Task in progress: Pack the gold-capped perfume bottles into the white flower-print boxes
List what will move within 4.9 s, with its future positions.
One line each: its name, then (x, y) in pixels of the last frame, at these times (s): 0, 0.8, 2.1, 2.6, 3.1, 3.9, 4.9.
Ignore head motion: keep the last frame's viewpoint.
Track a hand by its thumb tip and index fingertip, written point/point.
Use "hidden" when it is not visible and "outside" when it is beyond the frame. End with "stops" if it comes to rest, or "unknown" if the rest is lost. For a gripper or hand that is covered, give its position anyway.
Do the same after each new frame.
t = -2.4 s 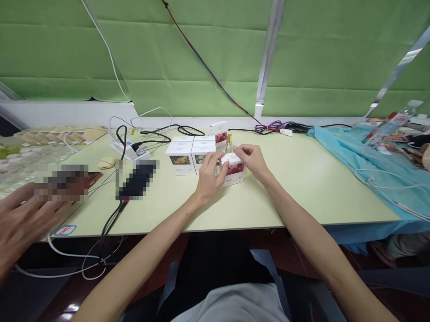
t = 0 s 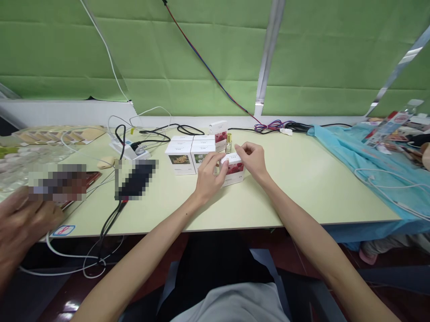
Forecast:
white box with red flower print: (233, 169) (233, 169) (234, 169) (234, 169) (234, 168) (231, 169) (218, 163)
left hand: (227, 161)/(228, 156) (226, 161)/(229, 157) (227, 161)/(231, 156) (227, 161)/(231, 156) (228, 162)/(230, 155) (225, 162)/(228, 155) (228, 169)/(232, 169)
right hand: (235, 145)/(241, 156) (235, 147)/(239, 156) (235, 146)/(237, 152) (233, 149)/(235, 152) (233, 150)/(235, 152) (228, 148)/(231, 154) (223, 169)/(217, 159)

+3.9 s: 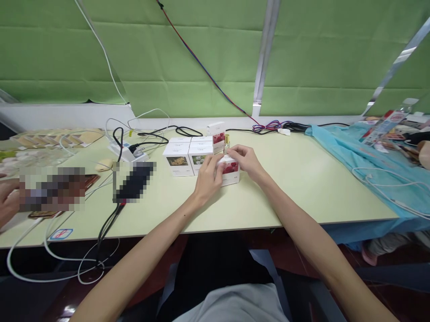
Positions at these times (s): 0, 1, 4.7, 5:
white box with red flower print: (229, 170) (216, 165) (176, 169) (176, 169)
left hand: (223, 163)/(226, 156) (226, 171)/(229, 170) (232, 174)/(235, 177) (234, 166)/(236, 168)
right hand: (226, 149)/(229, 155) (221, 171)/(215, 160) (219, 182)/(223, 182) (230, 170)/(231, 171)

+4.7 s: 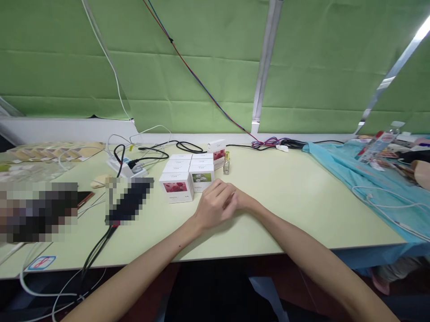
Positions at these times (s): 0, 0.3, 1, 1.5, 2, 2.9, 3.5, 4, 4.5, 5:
gold-capped glass perfume bottle: (227, 164) (227, 164) (227, 164) (227, 163) (229, 164) (233, 171) (232, 175) stops
left hand: (234, 194)/(237, 196) (236, 184)/(238, 186) (242, 194)/(241, 198) (241, 193)/(239, 198) (241, 192)/(239, 199) (233, 185)/(235, 177) (234, 186)/(231, 168) (236, 189)/(231, 169) (237, 190)/(233, 172) (238, 189)/(234, 172)
right hand: (220, 200)/(224, 200) (231, 187)/(232, 188) (231, 164)/(233, 159) (223, 171)/(229, 152) (225, 173)/(229, 156) (228, 169)/(230, 172) (234, 160)/(233, 173) (234, 160)/(233, 172) (235, 159)/(232, 167) (237, 158)/(233, 163)

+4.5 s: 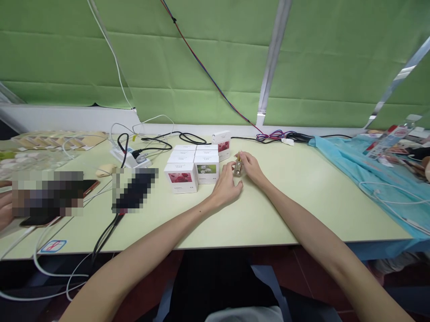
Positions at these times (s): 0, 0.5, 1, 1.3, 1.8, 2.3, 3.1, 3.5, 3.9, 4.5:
left hand: (241, 182)/(237, 164) (242, 182)/(239, 164) (241, 181)/(238, 164) (241, 181)/(238, 164) (241, 182)/(237, 164) (243, 184)/(244, 168) (241, 189)/(240, 194) (242, 189)/(241, 194) stops
right hand: (240, 151)/(236, 159) (242, 149)/(237, 156) (242, 150)/(235, 163) (240, 153)/(235, 164) (243, 156)/(240, 162) (251, 147)/(247, 158) (224, 145)/(216, 131) (223, 146)/(217, 137) (227, 143)/(220, 137) (236, 139)/(230, 139)

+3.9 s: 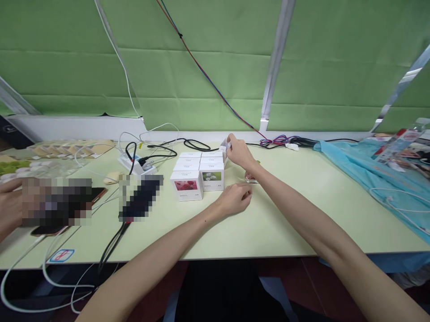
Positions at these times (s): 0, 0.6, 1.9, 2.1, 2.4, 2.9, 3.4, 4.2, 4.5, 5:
white box with red flower print: (225, 151) (230, 156) (238, 171) stops
left hand: (249, 196)/(249, 200) (249, 196)/(250, 201) (243, 177)/(241, 168) (244, 176)/(240, 168) (245, 176)/(237, 172) (239, 173)/(237, 174) (236, 172)/(237, 169) (238, 173)/(239, 169) (236, 170)/(240, 176) (235, 171)/(240, 170)
right hand: (232, 149)/(225, 143) (242, 145)/(235, 145) (257, 163)/(250, 166) (258, 163)/(251, 167) (257, 165)/(251, 168) (256, 167)/(251, 172) (255, 168)/(251, 175) stops

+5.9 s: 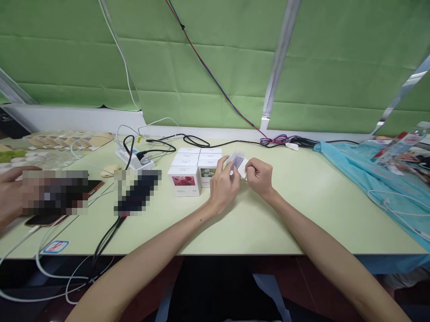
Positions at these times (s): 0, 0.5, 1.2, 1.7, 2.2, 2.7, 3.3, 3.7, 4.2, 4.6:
left hand: (234, 169)/(237, 163) (235, 169)/(238, 159) (236, 169)/(238, 161) (239, 170)/(241, 165) (240, 170)/(242, 166) (239, 169)/(242, 172) (243, 172)/(243, 169) stops

